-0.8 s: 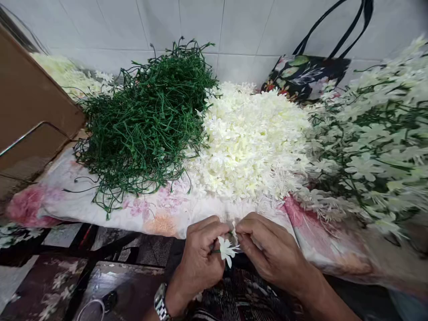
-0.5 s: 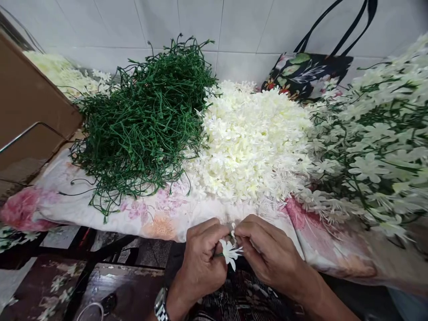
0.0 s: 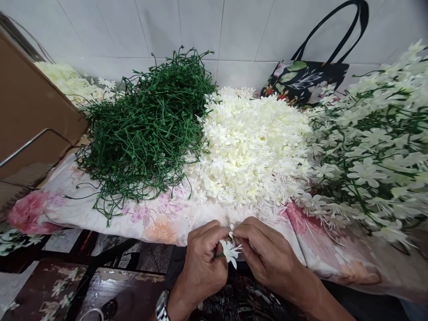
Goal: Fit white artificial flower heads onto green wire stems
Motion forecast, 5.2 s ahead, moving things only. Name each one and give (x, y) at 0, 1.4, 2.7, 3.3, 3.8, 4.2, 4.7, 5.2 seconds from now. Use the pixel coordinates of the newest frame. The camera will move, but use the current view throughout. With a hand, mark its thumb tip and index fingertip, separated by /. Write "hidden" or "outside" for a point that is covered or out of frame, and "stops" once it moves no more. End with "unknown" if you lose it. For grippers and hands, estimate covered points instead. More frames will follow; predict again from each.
green wire stem with white flower: (227, 251) (223, 245) (219, 250) (212, 251) (230, 263) (226, 244) (217, 244) (218, 248)
white flower head: (231, 234) (228, 230) (233, 234) (237, 238) (250, 243) (239, 229) (240, 232) (234, 232)
left hand: (220, 242)/(221, 255) (223, 236)/(223, 251) (227, 230)/(235, 243) (228, 232)/(231, 243) (241, 238)/(248, 252) (233, 227)/(238, 243) (234, 225)/(238, 240) (228, 230)/(233, 248)
right hand: (241, 238)/(234, 246) (240, 231)/(232, 240) (245, 234)/(236, 241) (262, 249)/(256, 239) (258, 244)/(251, 248) (250, 231)/(243, 240) (251, 235)/(245, 236) (243, 234)/(238, 241)

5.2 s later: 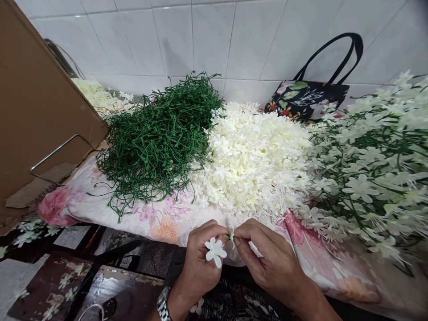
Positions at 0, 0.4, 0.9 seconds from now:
green wire stem with white flower: (217, 249) (218, 246) (204, 239)
left hand: (226, 233)/(230, 250) (227, 233)/(227, 251) (227, 236)/(221, 238)
right hand: (241, 238)/(235, 244) (238, 234)/(232, 241) (256, 237)/(249, 234)

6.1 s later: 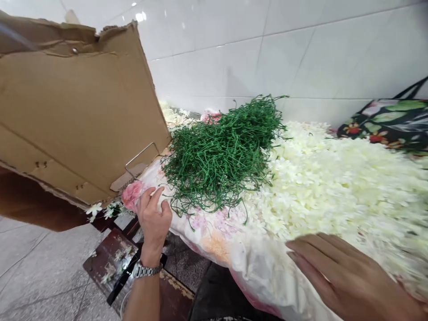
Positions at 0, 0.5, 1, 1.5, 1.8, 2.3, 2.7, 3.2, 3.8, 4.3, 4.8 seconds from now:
green wire stem: hidden hidden (250, 191) (256, 249) (282, 271) (292, 277) (320, 298) (311, 287) (299, 259) (290, 240) (313, 267)
white flower head: hidden hidden hidden hidden hidden hidden hidden hidden hidden (313, 233) (346, 263)
left hand: (162, 199)/(165, 189) (223, 208)/(235, 199) (220, 208)/(231, 199) (268, 239)/(258, 238) (298, 269)/(275, 259) (298, 270)/(300, 277) (321, 287)/(333, 302) (317, 279)/(320, 292) (285, 224)/(292, 230) (303, 229)/(314, 241) (328, 262)/(337, 275)
right hand: (294, 246)/(283, 254) (245, 200)/(246, 206) (261, 191)/(260, 199) (275, 280)/(264, 268) outside/(295, 314) (398, 306)/(376, 307) (377, 301)/(363, 307) (400, 308)/(385, 310) (409, 311)/(381, 300) (416, 307)/(402, 305) (385, 285)/(377, 286)

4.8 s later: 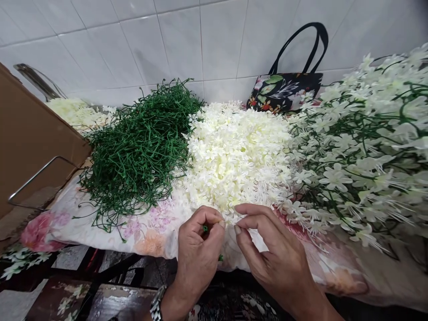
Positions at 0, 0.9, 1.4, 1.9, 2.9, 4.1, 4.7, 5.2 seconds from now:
green wire stem: (207, 234) (211, 248) (205, 247) (216, 248) (225, 252) (222, 247) (220, 247) (213, 245)
white flower head: (228, 219) (235, 240) (229, 236) (236, 236) (236, 248) (228, 238) (224, 238) (220, 237)
left hand: (219, 224)/(221, 232) (231, 238)/(234, 238) (228, 237)/(227, 240) (225, 239)/(235, 238) (226, 245)/(235, 255) (219, 239)/(225, 252) (217, 239)/(223, 254) (217, 236)/(220, 250)
right hand: (245, 225)/(239, 229) (245, 240)/(240, 247) (235, 249)/(233, 235) (243, 236)/(240, 242) (246, 244)/(242, 255) (235, 240)/(232, 248) (232, 241)/(226, 246) (228, 243)/(222, 240)

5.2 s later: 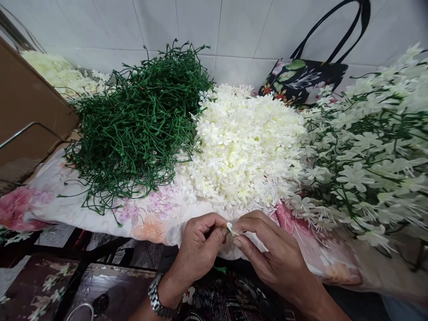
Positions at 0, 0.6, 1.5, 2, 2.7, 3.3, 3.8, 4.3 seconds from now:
green wire stem: (221, 235) (226, 238) (225, 234) (230, 237) (225, 235) (225, 236) (217, 254) (213, 270)
white flower head: (230, 228) (233, 233) (232, 229) (237, 232) (233, 229) (231, 231) (211, 227) (198, 264)
left hand: (226, 227)/(228, 240) (227, 230)/(231, 244) (228, 228)/(229, 242) (229, 230)/(233, 243) (226, 225)/(228, 240) (226, 227)/(228, 243) (213, 230)/(213, 235) (223, 259)/(220, 268)
right hand: (239, 234)/(233, 231) (244, 234)/(235, 240) (245, 233)/(236, 237) (246, 232)/(239, 238) (241, 227)/(236, 233) (243, 229)/(236, 236) (238, 266)/(224, 266) (250, 286)/(225, 271)

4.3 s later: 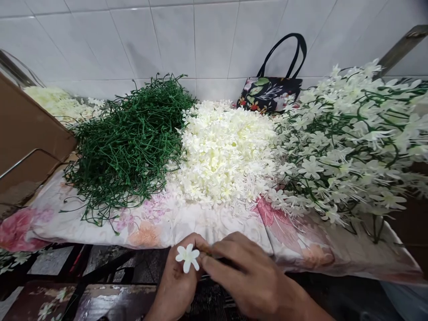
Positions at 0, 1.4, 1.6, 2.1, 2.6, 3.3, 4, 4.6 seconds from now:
green wire stem: (199, 259) hidden (190, 211) (190, 223) (192, 229) (188, 230) (201, 238) (207, 243)
white flower head: (188, 258) (202, 202) (181, 206) (180, 221) (177, 232) (173, 231) (187, 247) (202, 249)
white flower head: hidden hidden (203, 210) (206, 230) (208, 238) (203, 235) (216, 236) (212, 236)
left hand: (209, 251)/(208, 259) (198, 208)/(207, 208) (203, 209)/(200, 209) (206, 229)/(199, 227) (206, 231)/(205, 230) (206, 231)/(201, 233) (204, 235)/(216, 233) (207, 238)/(216, 252)
right hand: (226, 263)/(207, 256) (251, 215)/(247, 223) (250, 218)/(246, 226) (220, 231)/(214, 241) (218, 239)/(220, 259) (210, 240)/(197, 221) (220, 233)/(219, 242) (220, 232)/(214, 241)

